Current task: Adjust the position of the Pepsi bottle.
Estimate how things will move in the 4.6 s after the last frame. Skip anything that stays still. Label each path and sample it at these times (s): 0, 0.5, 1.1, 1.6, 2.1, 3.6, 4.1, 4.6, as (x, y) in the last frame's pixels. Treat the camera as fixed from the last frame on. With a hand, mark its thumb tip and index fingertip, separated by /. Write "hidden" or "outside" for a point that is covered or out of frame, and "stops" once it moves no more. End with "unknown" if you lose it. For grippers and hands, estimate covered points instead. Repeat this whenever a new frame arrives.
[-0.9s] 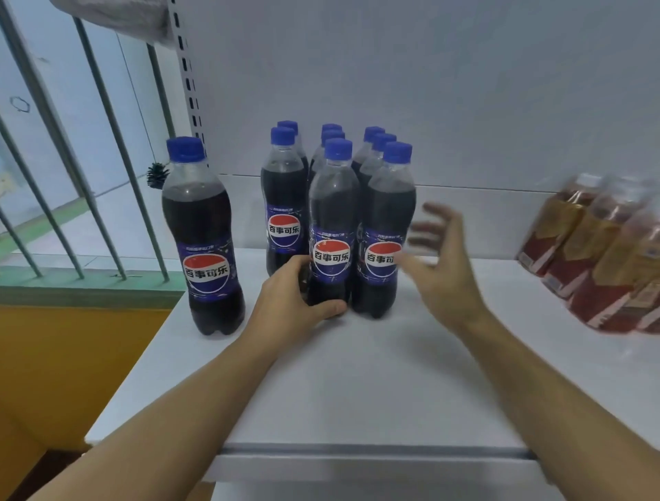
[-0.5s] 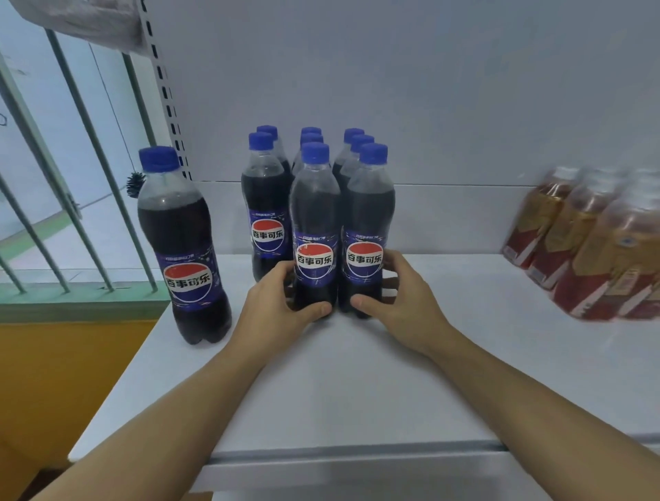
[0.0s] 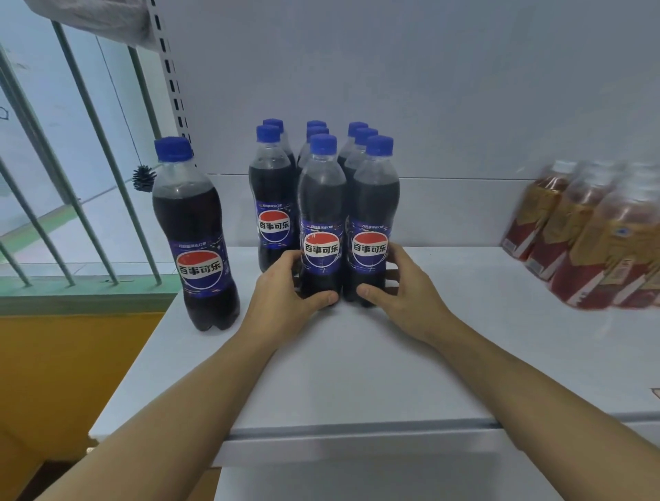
Pepsi bottle: (195, 237) (195, 237) (249, 226) (273, 222) (272, 220) (269, 223) (273, 220) (259, 226)
left hand: (335, 297)/(308, 253) (230, 316)/(208, 329) (271, 300)/(250, 257) (290, 292)/(269, 260) (299, 292)/(255, 239) (238, 201)/(276, 224) (318, 299)/(270, 240) (353, 308)/(355, 290)
right hand: (355, 289)/(372, 242) (211, 158)/(218, 102) (225, 150)/(215, 137) (255, 152)/(244, 138) (406, 243)/(405, 218) (398, 203)/(362, 217) (322, 288)/(365, 239) (475, 283)/(465, 261)

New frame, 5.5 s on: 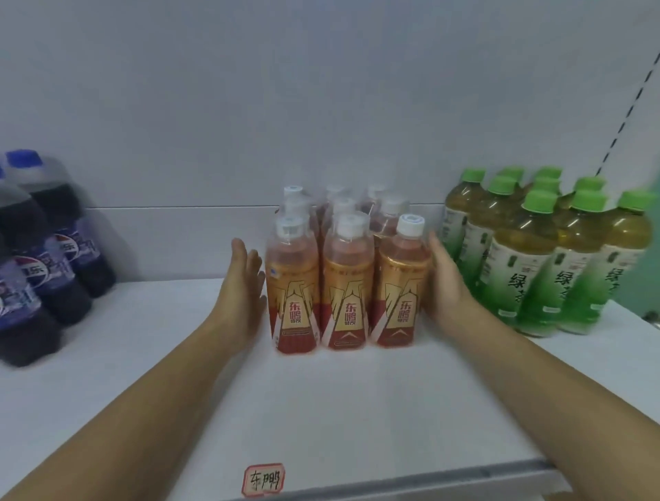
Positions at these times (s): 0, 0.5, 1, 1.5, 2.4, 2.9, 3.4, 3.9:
bunch of amber energy drink bottles: (345, 271) (338, 271) (288, 273) (268, 273) (269, 272) (267, 271) stops
left hand: (236, 231)/(267, 247) (278, 238)/(310, 242) (216, 239)/(250, 252) (198, 236)/(237, 250) (246, 330)/(223, 276) (259, 338)/(210, 271) (249, 340)/(224, 291) (254, 346)/(221, 301)
right hand: (428, 228)/(393, 239) (403, 236)/(371, 253) (353, 237)/(315, 248) (340, 238)/(302, 248) (292, 334)/(321, 270) (274, 332)/(326, 265) (299, 341)/(319, 288) (300, 355)/(343, 278)

